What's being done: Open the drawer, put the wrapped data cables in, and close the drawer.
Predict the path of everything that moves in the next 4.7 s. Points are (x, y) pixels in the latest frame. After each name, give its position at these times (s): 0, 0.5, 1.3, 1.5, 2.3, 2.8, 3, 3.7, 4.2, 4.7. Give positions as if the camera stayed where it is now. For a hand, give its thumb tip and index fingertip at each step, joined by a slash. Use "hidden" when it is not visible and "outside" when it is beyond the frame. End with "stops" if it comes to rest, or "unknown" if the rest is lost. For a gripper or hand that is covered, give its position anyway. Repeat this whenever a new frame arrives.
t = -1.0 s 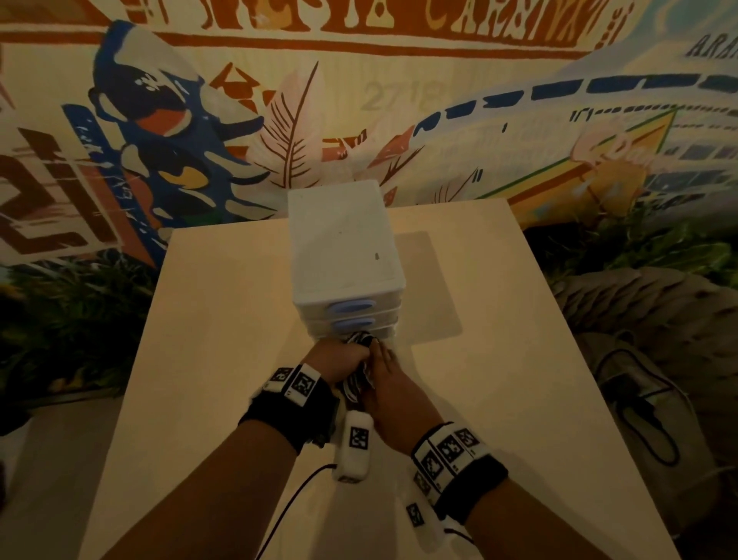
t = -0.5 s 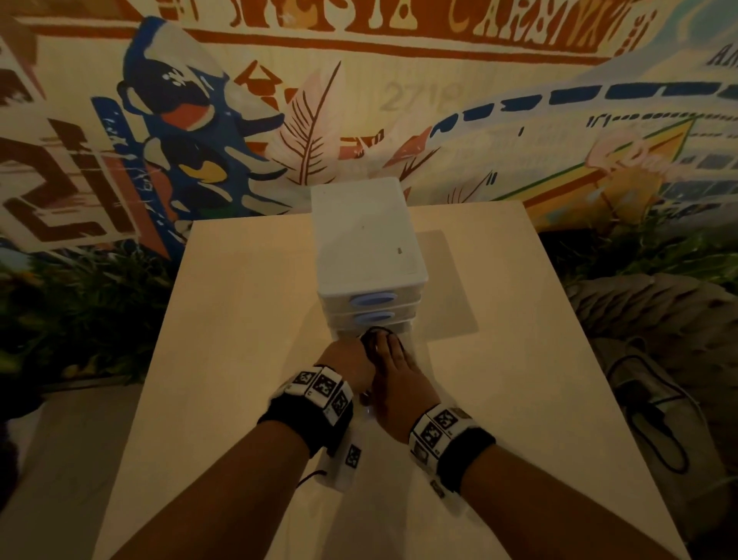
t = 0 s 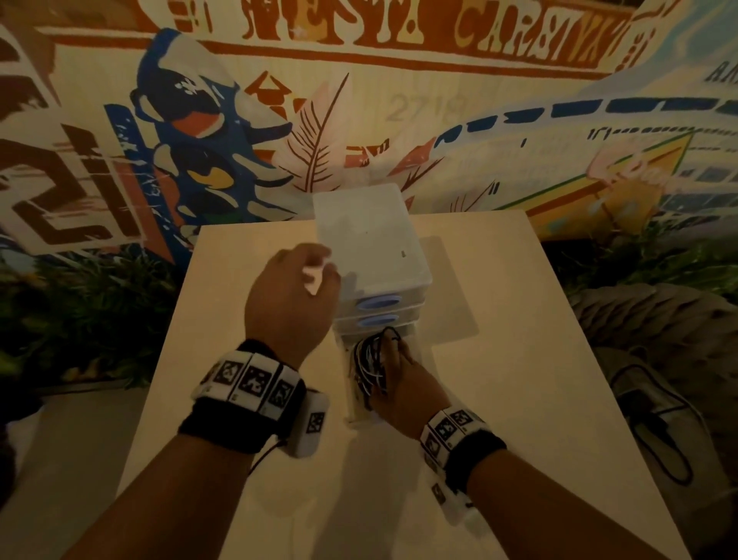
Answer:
coiled black and white data cables: (371, 361) (372, 360) (381, 351) (373, 351) (370, 349) (375, 349) (375, 349) (383, 345) stops
clear plastic drawer with blue handle: (371, 390) (371, 390) (371, 390) (371, 390) (371, 390) (371, 390) (371, 390) (371, 390) (381, 382) (382, 368)
left hand: (329, 260)/(329, 251) (353, 284)/(338, 252) (354, 284)/(337, 252) (354, 284)/(338, 252) (353, 284)/(339, 251) (352, 286)/(339, 252) (353, 284)/(340, 250) (352, 279)/(346, 266) stops
right hand: (368, 387)/(387, 332) (380, 353)/(384, 324) (362, 370)/(366, 331) (365, 367)/(374, 330) (381, 373)/(378, 321) (385, 369)/(390, 330) (388, 365)/(388, 327) (406, 414)/(397, 415) (394, 420)/(384, 412) (391, 387)/(386, 376)

